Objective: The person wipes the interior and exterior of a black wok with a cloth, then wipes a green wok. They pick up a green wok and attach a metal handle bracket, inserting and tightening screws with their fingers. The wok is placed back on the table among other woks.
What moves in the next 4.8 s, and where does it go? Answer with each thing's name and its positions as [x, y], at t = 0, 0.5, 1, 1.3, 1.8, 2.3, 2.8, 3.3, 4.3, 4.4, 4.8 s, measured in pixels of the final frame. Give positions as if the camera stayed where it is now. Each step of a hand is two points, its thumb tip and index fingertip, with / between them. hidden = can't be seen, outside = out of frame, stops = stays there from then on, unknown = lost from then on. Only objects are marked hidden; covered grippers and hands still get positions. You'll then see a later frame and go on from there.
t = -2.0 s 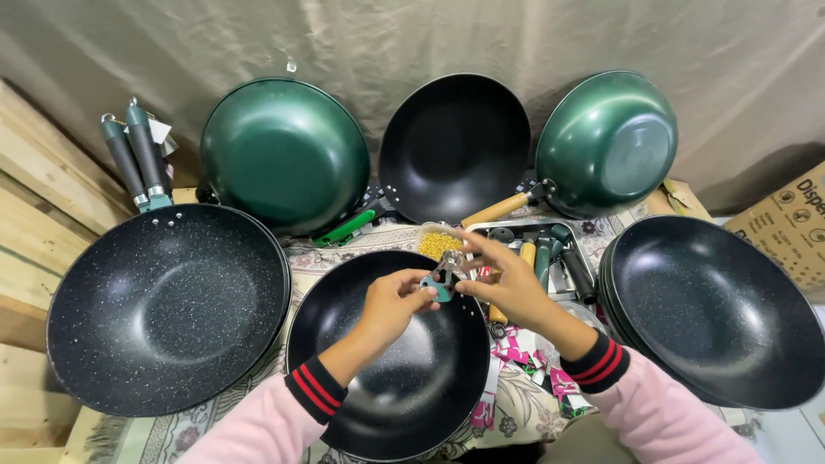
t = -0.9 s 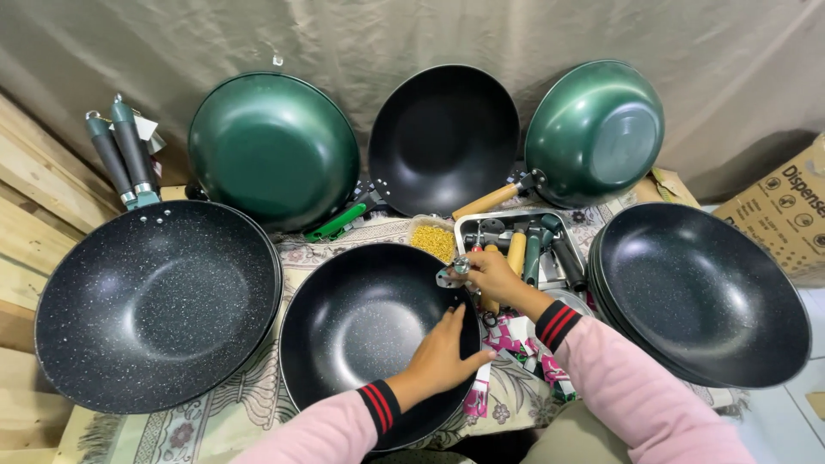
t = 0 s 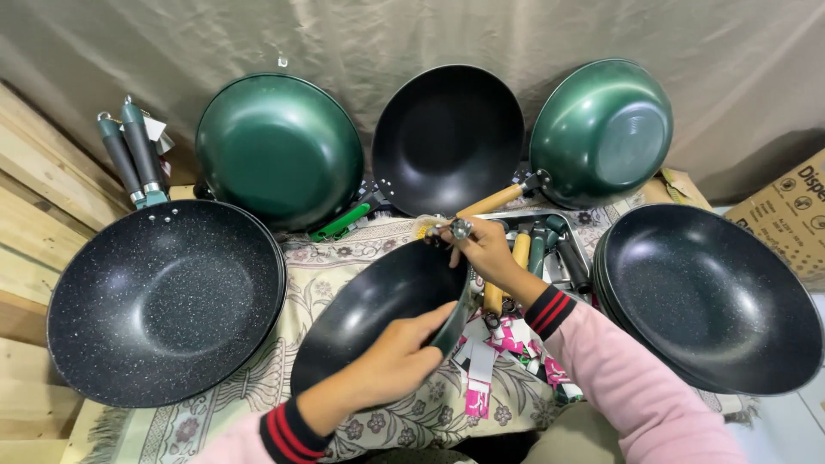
green wok with black speckled interior: [384, 322] [389, 319] [377, 311] [374, 306] [366, 313] stops
metal handle bracket: [450, 232] [417, 218] [427, 215] [414, 261] [389, 293] [386, 285] [382, 282] [382, 285] [380, 290] stops
left hand: [429, 353]/[473, 311] [386, 319]/[404, 307] [373, 314]/[379, 309] [360, 298]/[370, 300] [365, 301]/[377, 307] [361, 300]/[375, 308] [361, 300]/[370, 317] [378, 308]/[373, 317] [374, 307]/[364, 321] [377, 309]/[366, 322] [379, 309]/[369, 326]
right hand: [445, 232]/[442, 239] [419, 218]/[414, 223] [422, 215]/[419, 209] [410, 254]/[404, 254] [394, 273]/[379, 279] [385, 267]/[374, 271] [379, 274]/[380, 276] [376, 278]/[379, 280] [393, 303]/[371, 260] [394, 303]/[376, 268] [394, 301]/[382, 274]

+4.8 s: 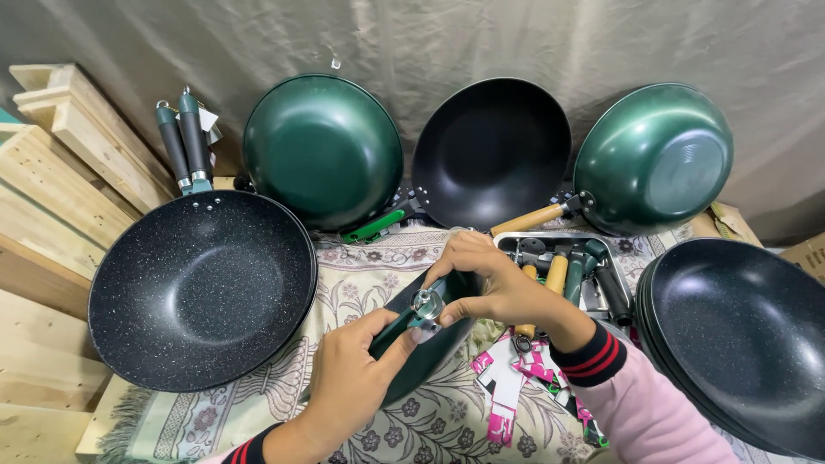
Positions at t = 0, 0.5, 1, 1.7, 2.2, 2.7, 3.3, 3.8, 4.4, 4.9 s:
green wok with black speckled interior: [407, 335] [407, 333] [407, 331] [408, 327] [406, 327] [403, 325] [396, 323] [396, 321] stops
left hand: [421, 327]/[407, 342] [422, 330]/[408, 339] [410, 327]/[425, 335] [409, 326]/[421, 333] [408, 326]/[416, 335] [412, 328]/[416, 338] [422, 332]/[403, 344] [423, 332]/[400, 343] [426, 330]/[396, 345] [425, 326]/[393, 343]

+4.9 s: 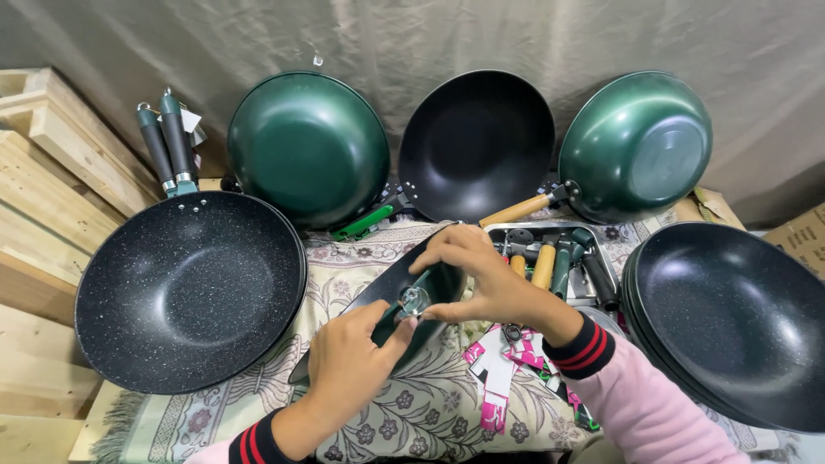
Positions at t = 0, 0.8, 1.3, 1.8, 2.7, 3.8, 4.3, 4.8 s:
green wok with black speckled interior: [389, 312] [402, 295] [402, 296] [399, 298] [397, 293] [377, 296] [378, 312] [371, 310]
metal handle bracket: [412, 304] [386, 288] [385, 291] [391, 293] [394, 294] [403, 299] [407, 309] [408, 311]
small screw: hidden hidden hidden hidden hidden [514, 251] [384, 289] [388, 306]
left hand: [413, 318]/[382, 337] [390, 305]/[367, 333] [390, 305]/[367, 334] [395, 309]/[362, 340] [396, 310]/[364, 337] [401, 314]/[370, 335] [404, 323]/[374, 339] [403, 322]/[387, 324]
right hand: [425, 313]/[416, 272] [559, 294]/[558, 287] [591, 338]/[584, 339] [576, 345]/[584, 342] [585, 334]/[579, 336] [531, 290]/[529, 285] [390, 282]/[379, 285] [404, 300]/[395, 315]

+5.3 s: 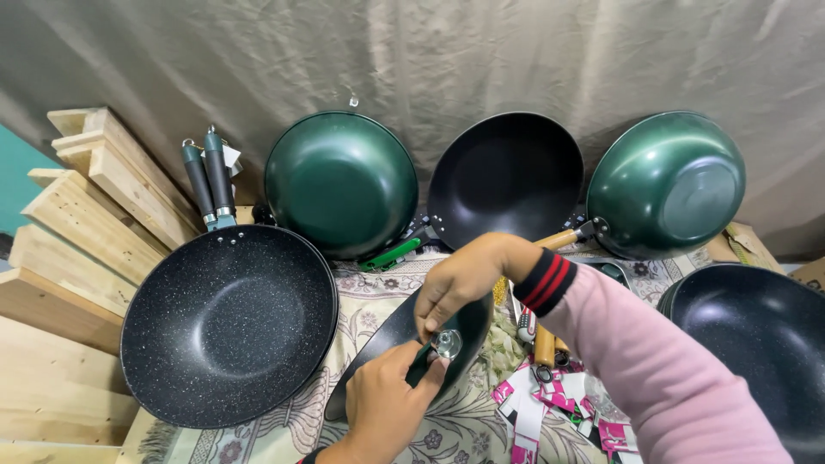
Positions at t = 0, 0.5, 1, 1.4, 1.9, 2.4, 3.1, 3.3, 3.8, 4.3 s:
green wok with black speckled interior: [415, 345] [410, 336] [411, 340] [412, 335] [421, 332] [424, 321] stops
metal handle bracket: [446, 344] [442, 338] [449, 343] [447, 339] [443, 339] [425, 326] stops
left hand: [444, 358]/[419, 365] [442, 355]/[420, 363] [446, 358]/[409, 378] [446, 355]/[419, 374] [446, 350]/[436, 372] [430, 339]/[402, 373] stops
right hand: [431, 331]/[426, 345] [461, 326]/[422, 339] [475, 325]/[432, 333] [478, 322]/[434, 330] [509, 318]/[506, 288] [616, 373]/[613, 370] [610, 384]/[615, 380] [611, 384]/[616, 384] stops

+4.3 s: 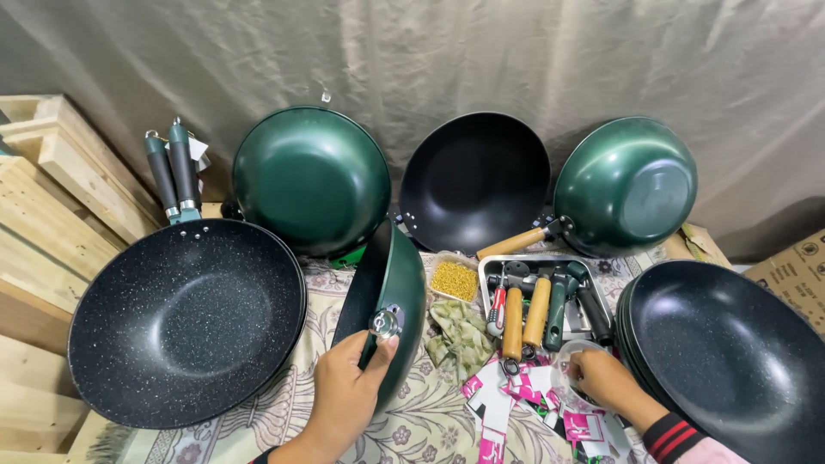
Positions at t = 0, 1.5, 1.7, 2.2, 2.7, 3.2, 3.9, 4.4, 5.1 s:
metal handle bracket: [385, 322] [385, 327] [384, 326] [387, 327] [386, 327] [388, 329] [392, 332] [396, 333] [401, 333]
small metal nut: hidden hidden hidden hidden hidden hidden [574, 355] [496, 359] [416, 339]
left hand: [393, 338]/[370, 374] [393, 341]/[364, 379] [392, 341]/[362, 379] [393, 342]/[365, 380] [392, 342]/[364, 379] [394, 344]/[368, 379] [397, 345]/[380, 381] [400, 348]/[385, 382] [403, 350]/[418, 345]
right hand: [582, 381]/[575, 383] [577, 379]/[568, 376] [568, 376]/[559, 368] [581, 387]/[580, 386] [566, 373]/[559, 373] [567, 372]/[561, 373] [570, 357]/[577, 360] [485, 368]/[485, 364] [419, 351]/[421, 348]

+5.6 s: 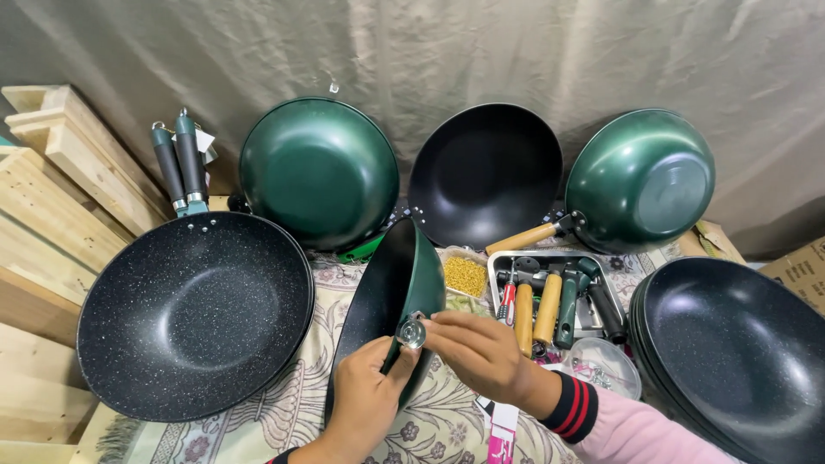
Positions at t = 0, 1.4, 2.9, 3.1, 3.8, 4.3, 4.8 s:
left hand: [415, 345]/[418, 359] [416, 348]/[429, 357] [418, 353]/[413, 377] [418, 355]/[418, 372] [420, 353]/[414, 376] [421, 350]/[417, 378] [415, 348]/[403, 381]
right hand: [441, 347]/[422, 337] [425, 356]/[440, 344] [431, 348]/[436, 344] [435, 354]/[431, 341] [439, 353]/[431, 344] [432, 352]/[433, 343] [443, 357]/[432, 352]

